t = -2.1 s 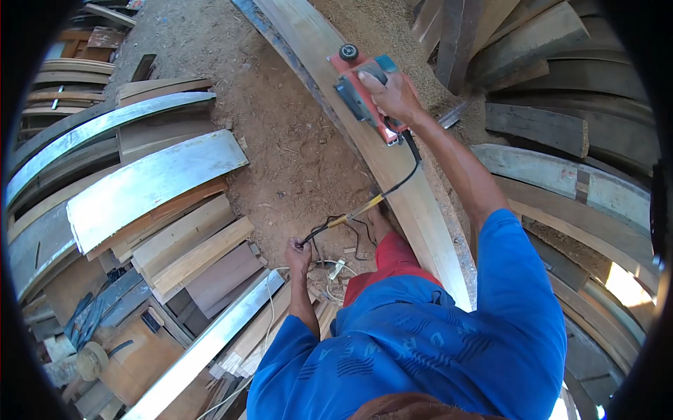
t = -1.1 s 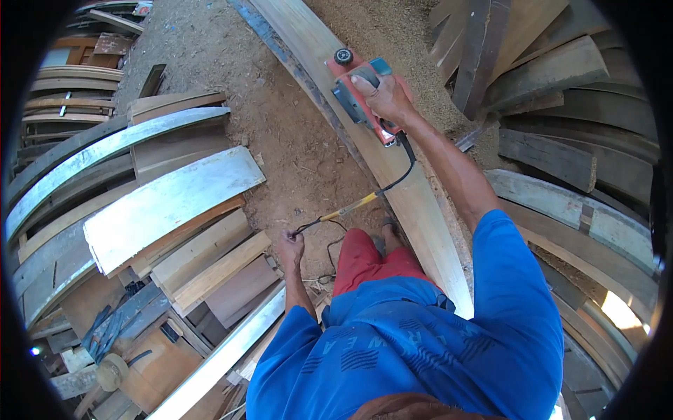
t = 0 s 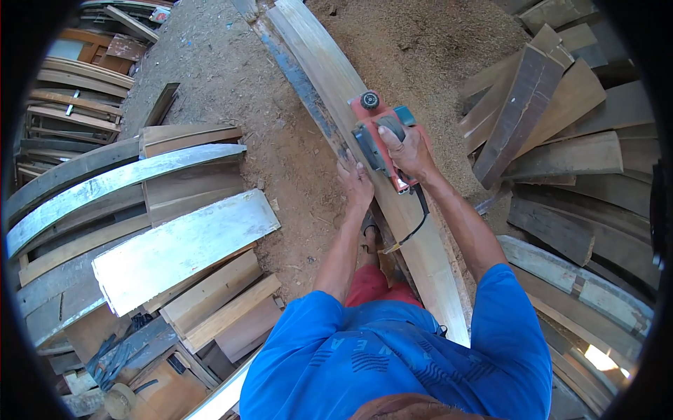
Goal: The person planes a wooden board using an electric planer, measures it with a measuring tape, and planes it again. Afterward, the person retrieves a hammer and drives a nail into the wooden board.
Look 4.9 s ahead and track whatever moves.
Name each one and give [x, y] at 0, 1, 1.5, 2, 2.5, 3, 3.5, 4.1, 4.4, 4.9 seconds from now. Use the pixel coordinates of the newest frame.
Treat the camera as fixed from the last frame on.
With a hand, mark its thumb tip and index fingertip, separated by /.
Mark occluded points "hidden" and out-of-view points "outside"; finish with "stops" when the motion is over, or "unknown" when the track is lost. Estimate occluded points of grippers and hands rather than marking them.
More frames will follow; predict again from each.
red electric planer: [387, 141] [353, 82] [336, 58] [320, 37] [308, 24] [287, 5] outside [375, 68] [428, 187] [454, 280]
long pale wooden board: [397, 205] [397, 205] [397, 205] [397, 205] [397, 205] [397, 205] [397, 205] [397, 205] [385, 147] [383, 178]
left hand: [359, 165]/[347, 150] [315, 101]/[318, 98] [307, 83]/[305, 84] [309, 74]/[301, 71] [311, 76]/[301, 71] [312, 77]/[301, 71] [312, 77]/[301, 70] [311, 75]/[299, 71] [364, 96]/[360, 77] [391, 169]/[382, 141]
right hand: [381, 129]/[378, 128] [341, 68]/[348, 77] [326, 42]/[336, 58] [310, 22]/[323, 37] [297, 9]/[311, 22] outside/[292, 5] outside [391, 54]/[388, 68] [445, 184]/[437, 191] [474, 285]/[462, 282]

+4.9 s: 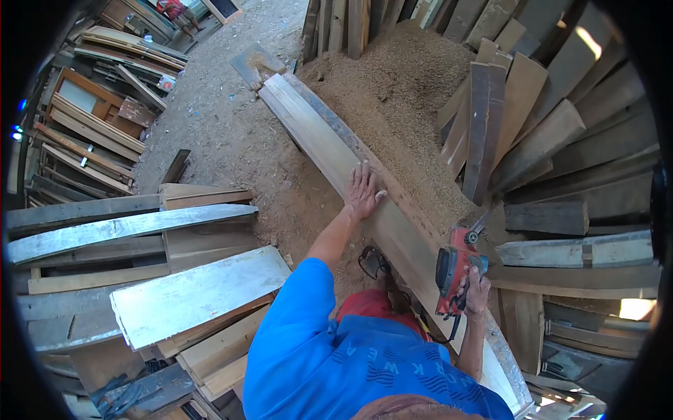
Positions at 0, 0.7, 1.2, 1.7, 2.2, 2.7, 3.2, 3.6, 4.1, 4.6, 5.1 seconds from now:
red electric planer: [457, 269] [488, 349] [433, 408] [412, 412] [437, 411] [447, 417] [449, 409] [452, 401] [454, 395] stops
long pale wooden board: [385, 218] [498, 401] stops
left hand: [384, 191]/[373, 170] [435, 333]/[454, 316] [449, 344]/[470, 343] [472, 375]/[489, 372] [484, 396]/[503, 400] [485, 397]/[504, 401] [494, 410]/[511, 410] [495, 409]/[509, 414] unknown
right hand: [475, 267]/[466, 270] [510, 357]/[502, 361] outside outside outside outside [463, 419]/[459, 418] [466, 410]/[458, 409] [458, 404]/[452, 404] [417, 401]/[414, 397] [427, 415]/[424, 412]

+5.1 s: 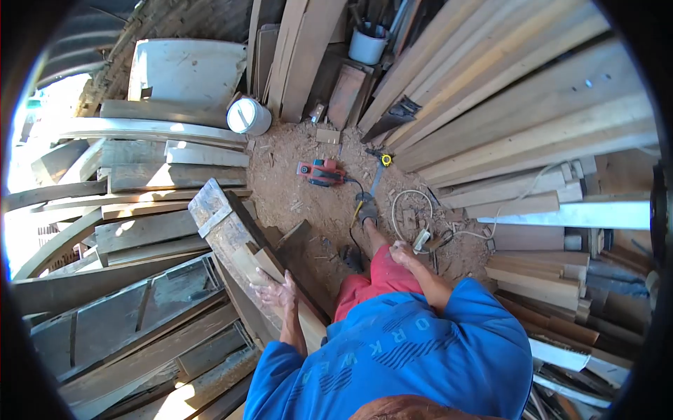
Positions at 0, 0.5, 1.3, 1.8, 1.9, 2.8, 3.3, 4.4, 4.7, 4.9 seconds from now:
wooden-handled hammer: hidden hidden hidden hidden hidden hidden hidden [414, 35] [427, 176] [422, 262]
left hand: [287, 273]/[256, 269] [289, 271]/[256, 268] [290, 276]/[257, 271] [289, 271]/[255, 272] [284, 255]/[253, 266] [273, 253]/[256, 271] [275, 252]/[258, 268] [279, 263]/[252, 259] [282, 266]/[254, 257] [278, 263]/[251, 252]
right hand: [390, 247]/[393, 250] [424, 291]/[428, 289] [435, 285]/[435, 286] [402, 112]/[402, 118] [384, 61]/[389, 61] [375, 9]/[374, 5] [380, 15]/[381, 13] [455, 51]/[446, 57] [424, 208]/[407, 204] [411, 234]/[399, 228]

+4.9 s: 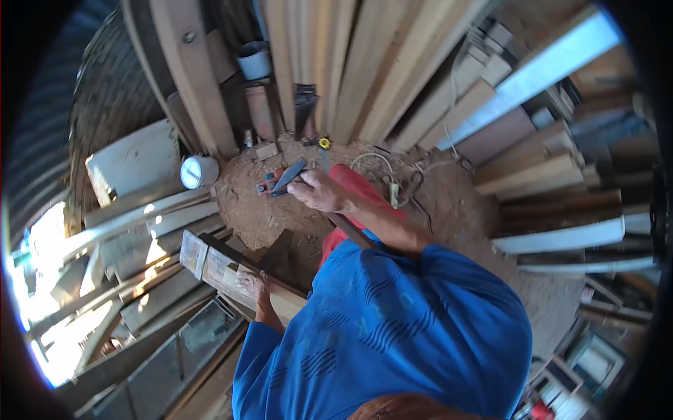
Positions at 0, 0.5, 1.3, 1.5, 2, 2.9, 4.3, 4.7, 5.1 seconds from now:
wooden-handled hammer: [321, 205] [420, 195] [440, 164] [451, 180] [469, 189] [498, 230] [502, 373] [501, 371] [495, 372]
large metal nail: hidden hidden hidden hidden hidden [510, 228] [527, 363] [526, 368] [528, 369]
left hand: [263, 272]/[239, 273] [265, 267]/[247, 263] [448, 171]/[439, 167] [457, 191]/[449, 191] [479, 201]/[471, 204] [510, 232]/[501, 225] [525, 365]/[525, 362] [527, 367]/[527, 370] [529, 369]/[527, 370]
right hand: [292, 187]/[285, 188] [408, 162]/[405, 167] [510, 142]/[506, 140] [547, 121]/[545, 122] [542, 77]/[541, 75] [513, 228]/[513, 226] [503, 369]/[496, 369] stops

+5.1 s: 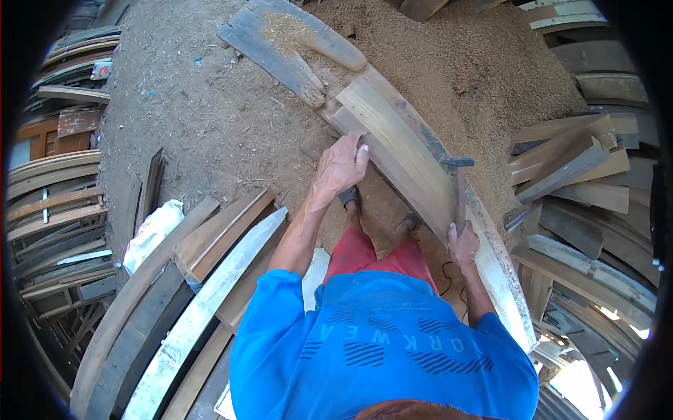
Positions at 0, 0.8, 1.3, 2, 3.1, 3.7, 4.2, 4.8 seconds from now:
wooden-handled hammer: [461, 194] [444, 149] [417, 153] [403, 142] [390, 130] [418, 136] [395, 135] [392, 126]
large metal nail: [362, 138] [355, 99] [353, 114] [355, 119] [355, 121] [340, 126] [355, 122] [356, 121]
left hand: [364, 148]/[364, 131] [351, 106]/[355, 100] [340, 118]/[341, 114] [346, 126]/[344, 124] [347, 120]/[345, 117] [343, 126]/[342, 124] [351, 131]/[347, 128] [348, 119]/[347, 117]
right hand: [452, 225]/[462, 227] [424, 174]/[429, 163] [414, 179]/[412, 168] [405, 168]/[415, 136] [400, 155]/[401, 124] [415, 165]/[426, 135] [398, 160]/[404, 128] [405, 149]/[405, 117]

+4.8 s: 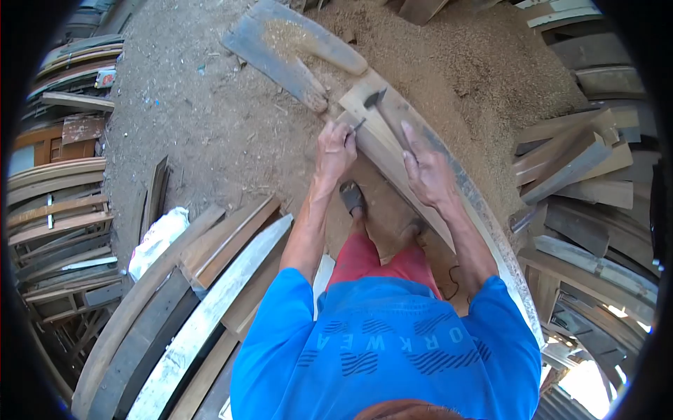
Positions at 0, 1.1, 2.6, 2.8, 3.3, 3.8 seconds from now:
wooden-handled hammer: [394, 128] [438, 159] [405, 132] [384, 145] [390, 141] [456, 190]
large metal nail: [359, 125] [315, 108] [359, 125] [357, 127] [359, 124] [296, 106]
left hand: [351, 123]/[349, 121] [315, 115]/[314, 109] [353, 135]/[350, 132] [352, 134]/[350, 131] [348, 143]/[347, 139] [302, 109]/[300, 105]
right hand: [408, 151]/[407, 119] [431, 177]/[440, 153] [402, 169]/[418, 132] [394, 167]/[407, 138] [397, 173]/[406, 147] [446, 199]/[451, 198]

